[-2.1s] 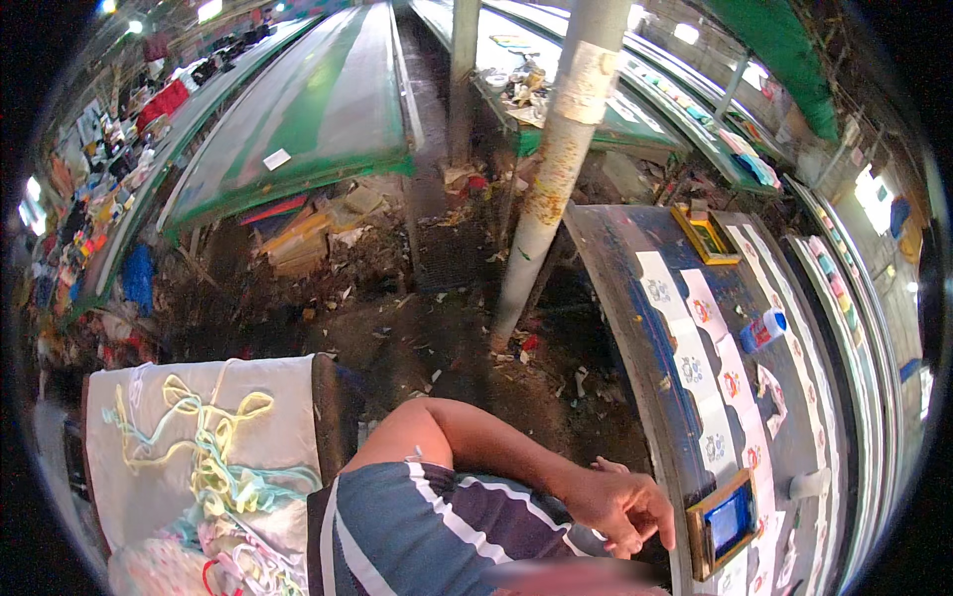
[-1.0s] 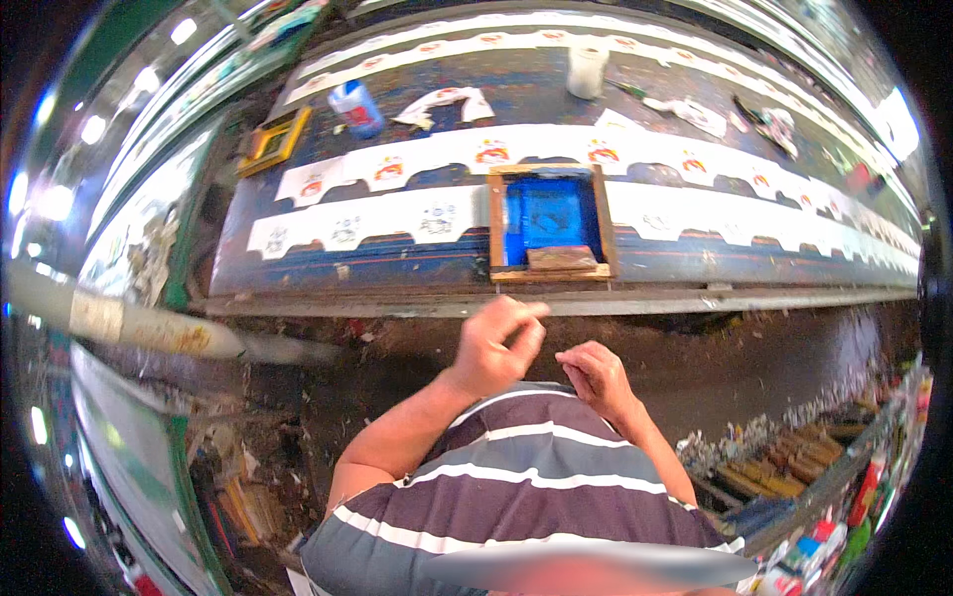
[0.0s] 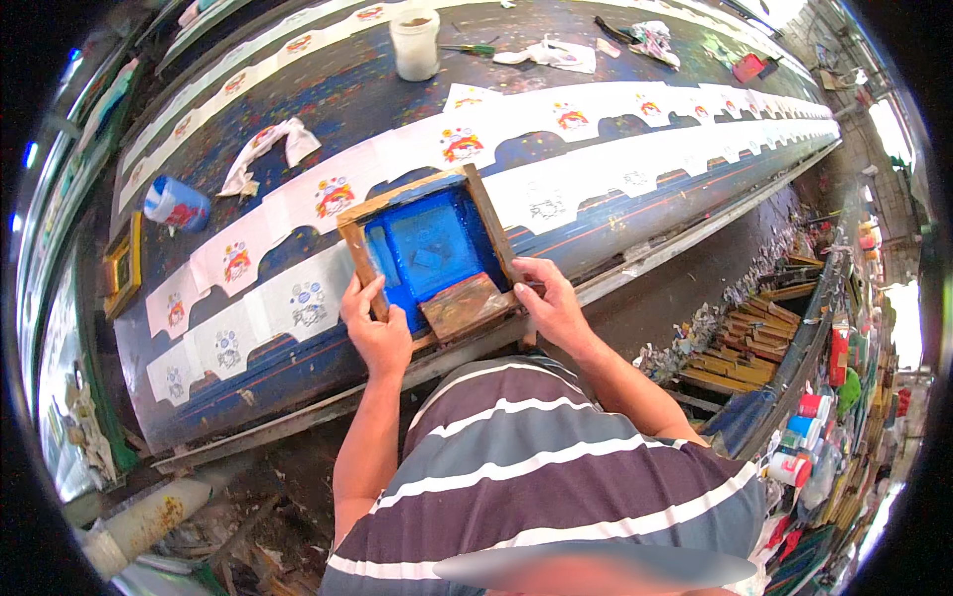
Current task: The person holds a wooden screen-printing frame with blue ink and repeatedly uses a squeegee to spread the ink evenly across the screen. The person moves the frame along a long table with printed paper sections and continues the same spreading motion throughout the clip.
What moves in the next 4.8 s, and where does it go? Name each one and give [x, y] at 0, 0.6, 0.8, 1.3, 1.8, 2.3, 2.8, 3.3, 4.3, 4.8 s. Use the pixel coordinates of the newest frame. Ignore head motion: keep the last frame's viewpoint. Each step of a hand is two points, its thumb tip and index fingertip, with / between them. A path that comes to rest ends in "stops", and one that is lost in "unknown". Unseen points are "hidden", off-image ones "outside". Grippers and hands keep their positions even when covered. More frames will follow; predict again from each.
wooden screen-printing frame with blue ink: [432, 253] [540, 211] [540, 211] [527, 218] [537, 216] [538, 215] [540, 213] [535, 214] [543, 213] [543, 214]
small wooden squeegee: [463, 305] [572, 258] [570, 258] [557, 265] [569, 260] [571, 258] [571, 258] [577, 250] [583, 252] [540, 174]
left hand: [388, 308]/[380, 281] [488, 264]/[484, 240] [486, 265]/[479, 243] [484, 267]/[474, 243] [494, 264]/[487, 241] [497, 262]/[491, 241] [499, 263]/[496, 244] [496, 265]/[492, 247] [502, 260]/[484, 233] [504, 257]/[485, 231]
right hand: [516, 290]/[513, 264] [610, 251]/[605, 232] [612, 255]/[606, 237] [637, 244]/[633, 233] [753, 237]/[760, 225] [850, 306]/[865, 322] [635, 263]/[631, 244] [583, 265]/[563, 252] [592, 273]/[572, 257] [548, 183]/[523, 171]

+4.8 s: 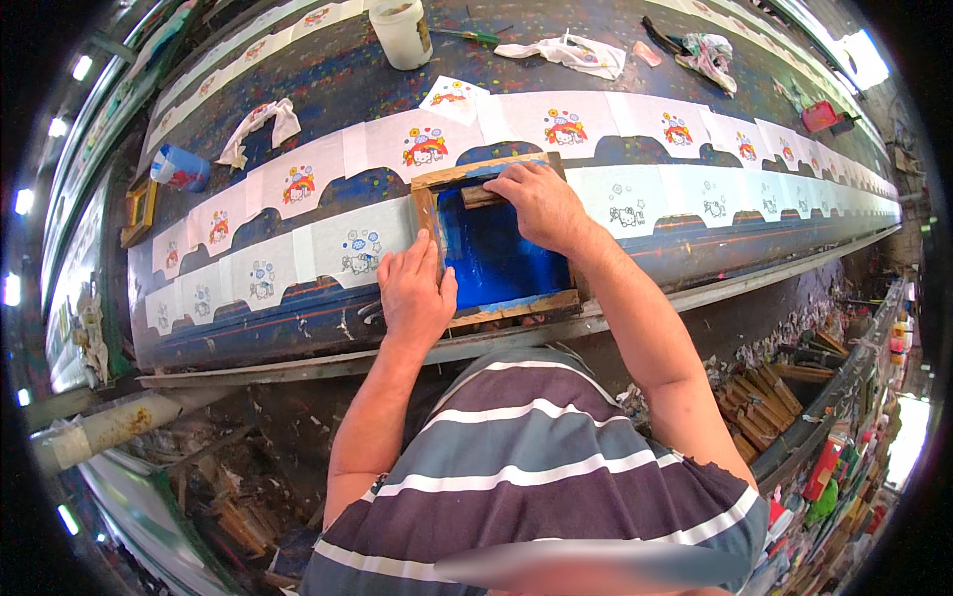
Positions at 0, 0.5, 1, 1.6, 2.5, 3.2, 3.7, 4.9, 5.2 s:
wooden screen-printing frame with blue ink: [496, 238] [498, 236] [501, 231] [608, 216] [596, 222] [602, 222] [609, 219] [637, 211] [689, 205]
small wooden squeegee: [496, 194] [509, 287] [521, 293] [629, 272] [644, 270] [646, 272] [640, 223] [659, 269] [706, 256]
left hand: [447, 275]/[432, 243] [449, 274]/[432, 239] [441, 274]/[440, 243] [552, 253]/[554, 227] [551, 257]/[547, 230] [557, 257]/[559, 241] [565, 256]/[571, 248] [586, 247]/[592, 235] [642, 234]/[648, 221]
right hand: [517, 203]/[489, 185] [527, 302]/[507, 283] [573, 296]/[578, 270] [668, 288]/[672, 263] [651, 300]/[645, 281] [651, 291]/[635, 270] [645, 241]/[631, 220] [690, 272]/[695, 250] [731, 266]/[734, 248]

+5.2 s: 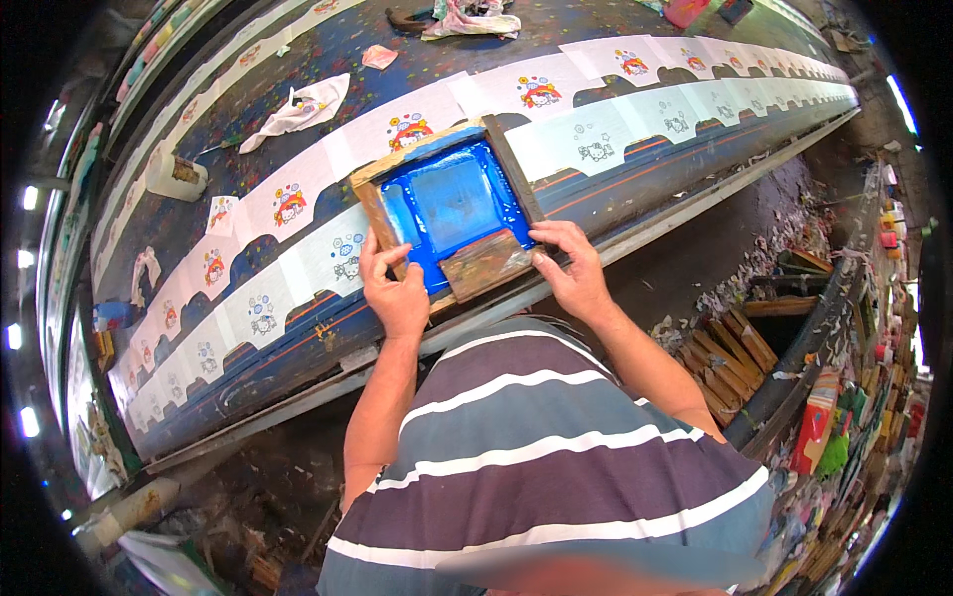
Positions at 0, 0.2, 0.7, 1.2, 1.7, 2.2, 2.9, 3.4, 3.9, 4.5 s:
wooden screen-printing frame with blue ink: [448, 210] [465, 203] [459, 208] [466, 208] [473, 208] [480, 208] [486, 181] [463, 182] [473, 203] [470, 199]
small wooden squeegee: [484, 264] [512, 251] [522, 244] [511, 242] [509, 248] [452, 162] [491, 261] [510, 290] [540, 309] [540, 309]
left hand: [410, 263]/[407, 249] [424, 256]/[418, 239] [425, 260]/[416, 245] [430, 259]/[427, 247] [436, 256]/[435, 248] [443, 254]/[444, 243] [455, 240]/[454, 229] [441, 226]/[427, 202] [416, 318]/[404, 315] [450, 282]/[446, 284]
right hand: [535, 259]/[532, 235] [563, 249]/[557, 228] [537, 279]/[524, 262] [523, 262]/[498, 244] [531, 263]/[505, 250] [491, 162]/[461, 154] [538, 264]/[510, 244] [544, 246]/[519, 233] [570, 226]/[559, 229] [559, 215]/[549, 217]

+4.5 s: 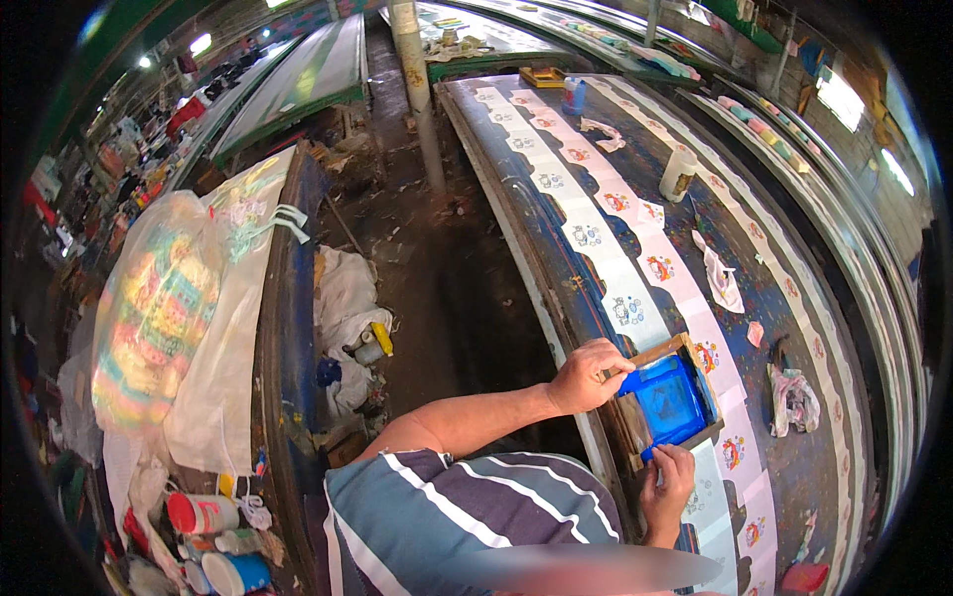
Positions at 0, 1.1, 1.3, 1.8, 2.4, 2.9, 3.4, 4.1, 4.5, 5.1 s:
wooden screen-printing frame with blue ink: [663, 401] [661, 402] [661, 402] [661, 402] [661, 402] [689, 476] [688, 490] stops
small wooden squeegee: [634, 423] [634, 423] [634, 423] [645, 400] [636, 422] [666, 510] [665, 524] [678, 528] [687, 524] [680, 528]
left hand: [624, 374]/[626, 369] [599, 367]/[625, 415] [605, 362]/[634, 388] [623, 345]/[636, 338] [622, 370]/[644, 361] [651, 443]/[671, 436] [645, 452]/[665, 439] [649, 459]/[668, 450] [649, 460]/[666, 454] [650, 464]/[660, 462]
right hand: [653, 464]/[657, 452] [629, 398]/[634, 381] [629, 397]/[638, 384] [636, 441]/[651, 425] [632, 469]/[654, 464] [649, 544]/[667, 536] [646, 562]/[662, 555] [634, 545]/[652, 534] [649, 537]/[664, 521] [648, 538]/[660, 521]

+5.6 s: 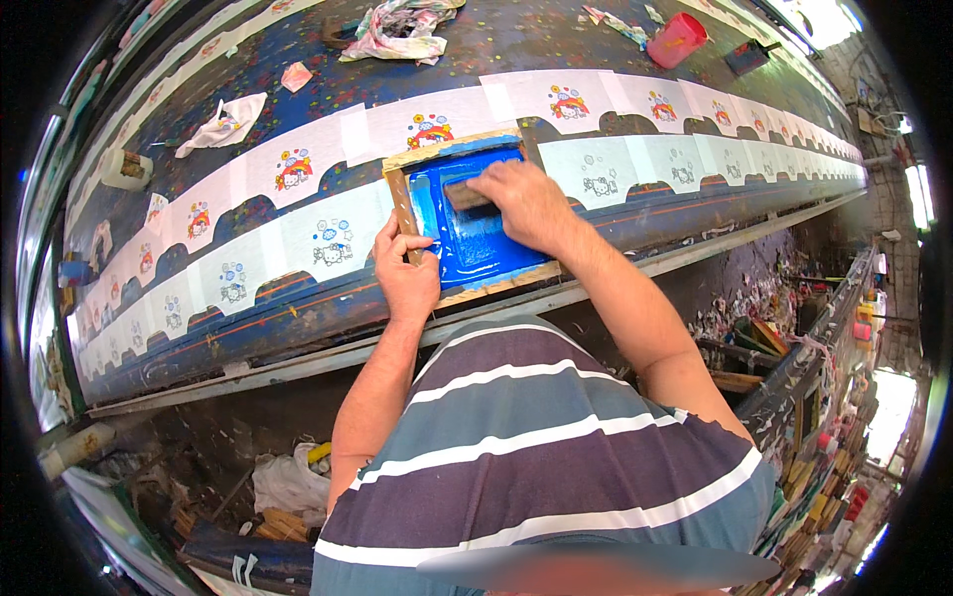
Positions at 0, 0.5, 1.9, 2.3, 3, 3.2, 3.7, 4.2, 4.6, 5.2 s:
wooden screen-printing frame with blue ink: [474, 216] [468, 216] [597, 187] [581, 187] [585, 190] [587, 189] [594, 192] [597, 180] [604, 191] [631, 212]
small wooden squeegee: [479, 192] [485, 227] [608, 238] [629, 235] [627, 239] [621, 232] [596, 157] [617, 236] stops
left hand: [426, 252]/[430, 244] [428, 253]/[433, 243] [521, 224]/[518, 203] [527, 222]/[529, 204] [529, 225]/[534, 214] [540, 226]/[544, 215] [548, 226]/[557, 214] [557, 214]/[546, 183] [450, 224]/[367, 234] [525, 304]/[432, 321]
right hand: [501, 200]/[477, 184] [505, 241]/[484, 225] [652, 247]/[655, 229] [634, 255]/[625, 236] [633, 253]/[617, 237] [628, 248]/[614, 232] [614, 162]/[594, 147] [629, 252]/[612, 232] [647, 236]/[643, 223] [642, 222]/[642, 222]

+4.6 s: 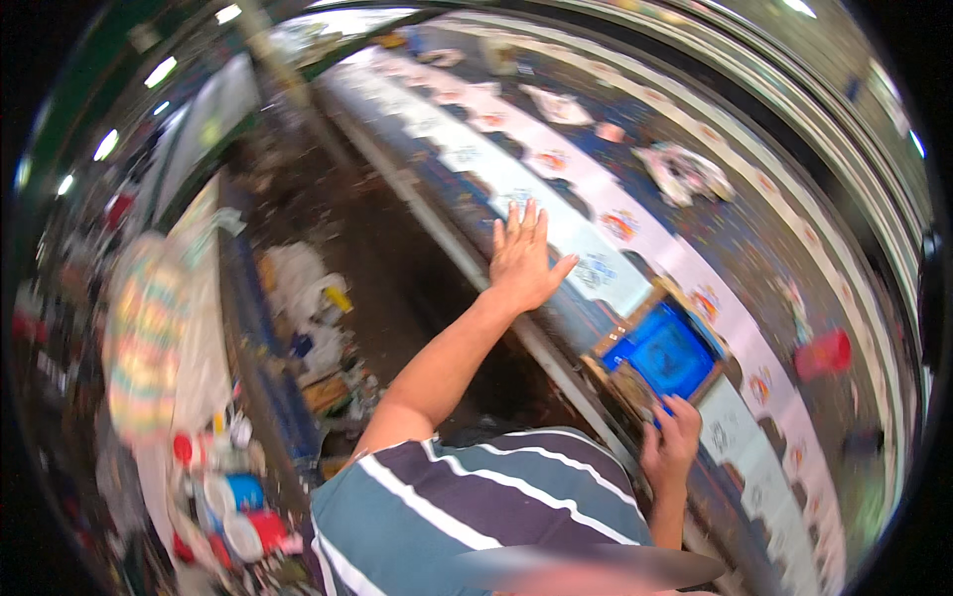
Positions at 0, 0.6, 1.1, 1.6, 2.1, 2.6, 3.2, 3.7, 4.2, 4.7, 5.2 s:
wooden screen-printing frame with blue ink: [660, 355] [657, 371] [655, 369] [656, 364] [657, 362] [659, 354] [661, 359] [656, 361] [690, 393] [709, 427] [701, 424]
small wooden squeegee: [633, 387] [633, 387] [633, 387] [633, 387] [633, 387] [633, 387] [631, 393] [623, 401] [650, 433] [667, 458] [682, 465]
left hand: [571, 258]/[538, 209] [542, 291]/[506, 241] [555, 277]/[514, 215] [568, 317]/[603, 304] [559, 320]/[586, 314] [580, 286]/[597, 273] [619, 345]/[639, 315] [612, 345]/[636, 324] [648, 375]/[673, 366] [663, 406]/[685, 391] [660, 409]/[680, 392]
right hand: [649, 427]/[657, 408] [657, 403]/[655, 392] [677, 410]/[675, 400] [675, 407]/[673, 397] [673, 405]/[673, 394] [677, 398]/[679, 386] [637, 422]/[647, 421] [655, 435]/[678, 427] [676, 467]/[694, 459] [696, 503]/[712, 490] [676, 505]/[697, 491]

